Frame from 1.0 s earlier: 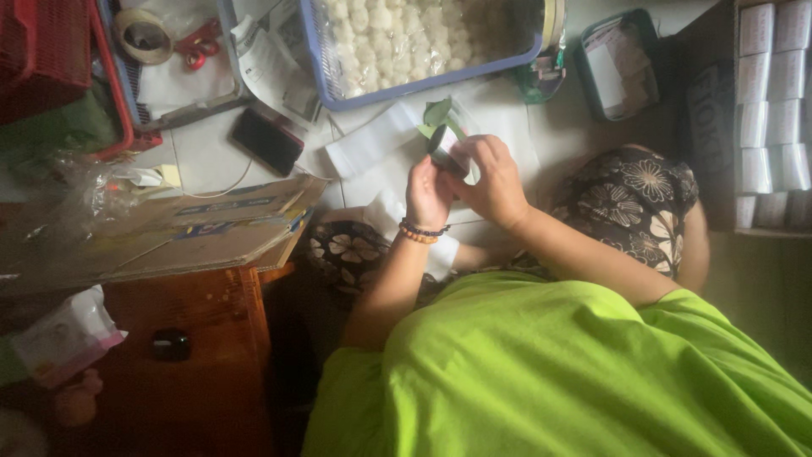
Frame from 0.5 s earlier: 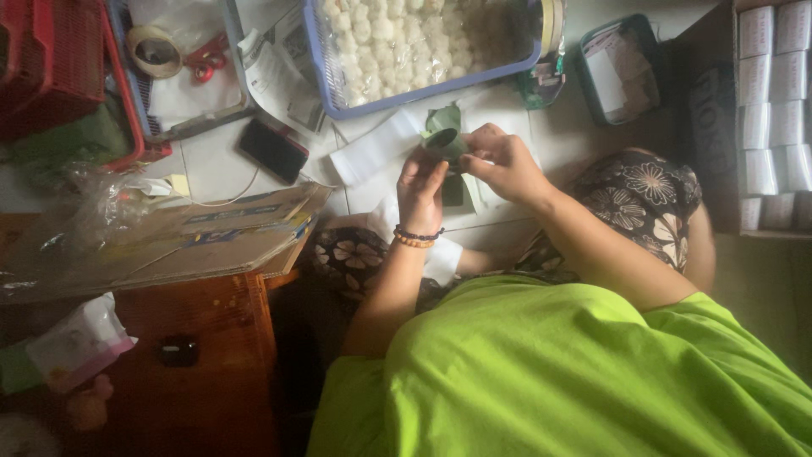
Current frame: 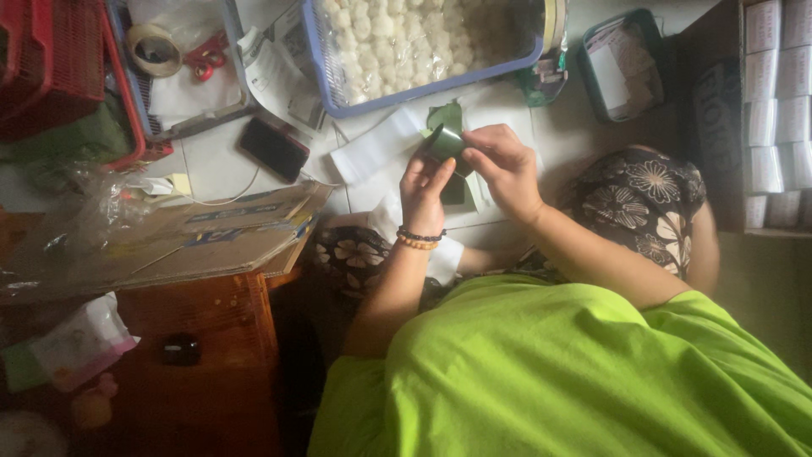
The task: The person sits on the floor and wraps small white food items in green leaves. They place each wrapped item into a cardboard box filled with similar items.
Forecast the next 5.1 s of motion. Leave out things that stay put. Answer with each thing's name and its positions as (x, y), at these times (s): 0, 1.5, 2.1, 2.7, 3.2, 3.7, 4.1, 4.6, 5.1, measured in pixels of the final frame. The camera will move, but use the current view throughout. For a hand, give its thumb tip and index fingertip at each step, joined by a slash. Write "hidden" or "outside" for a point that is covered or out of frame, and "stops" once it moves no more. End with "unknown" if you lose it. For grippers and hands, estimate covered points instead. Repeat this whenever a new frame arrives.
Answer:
green leaf-wrapped packet with label: (447, 146) (472, 170) (468, 162) (472, 166) (478, 169) (498, 178) (504, 198) (734, 116) outside
left hand: (451, 163)/(439, 134) (472, 167)/(466, 163) (469, 163)/(461, 157) (475, 176)/(463, 157) (471, 168)/(471, 159) (497, 201)/(493, 137) (495, 221)/(498, 151) (474, 197)/(439, 131) (456, 187)/(434, 145)
right hand: (467, 157)/(465, 139) (549, 58)/(546, 61) (531, 100)/(534, 98) (480, 168)/(489, 163) (491, 187)/(485, 153) (510, 198)/(504, 154) (514, 224)/(506, 177) (714, 129)/(733, 98) outside

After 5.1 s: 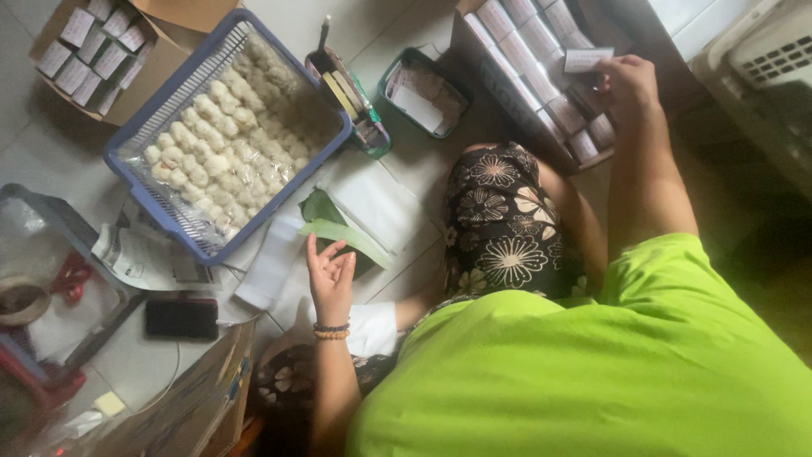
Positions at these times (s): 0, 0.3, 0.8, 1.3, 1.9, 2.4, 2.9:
green leaf-wrapped packet with label: (587, 60) (621, 81) hidden hidden hidden hidden hidden
green leaf strip: (345, 236) (345, 236) (345, 236) (335, 229) (322, 231) stops
clear plastic wrapping sheet: hidden hidden hidden (382, 195) (337, 216) (353, 243) (219, 122)
left hand: (350, 258)/(312, 234) (351, 259)/(320, 235) (317, 265)/(293, 257) (341, 228)/(312, 213) (319, 214)/(329, 204) (303, 224)/(302, 221) (290, 227)/(244, 218)
right hand: (599, 58)/(600, 59) (619, 79)/(619, 80) (555, 55)/(562, 44) (364, 200)/(345, 176) (344, 190)/(339, 194) (340, 187)/(338, 198) (205, 144)/(192, 126)

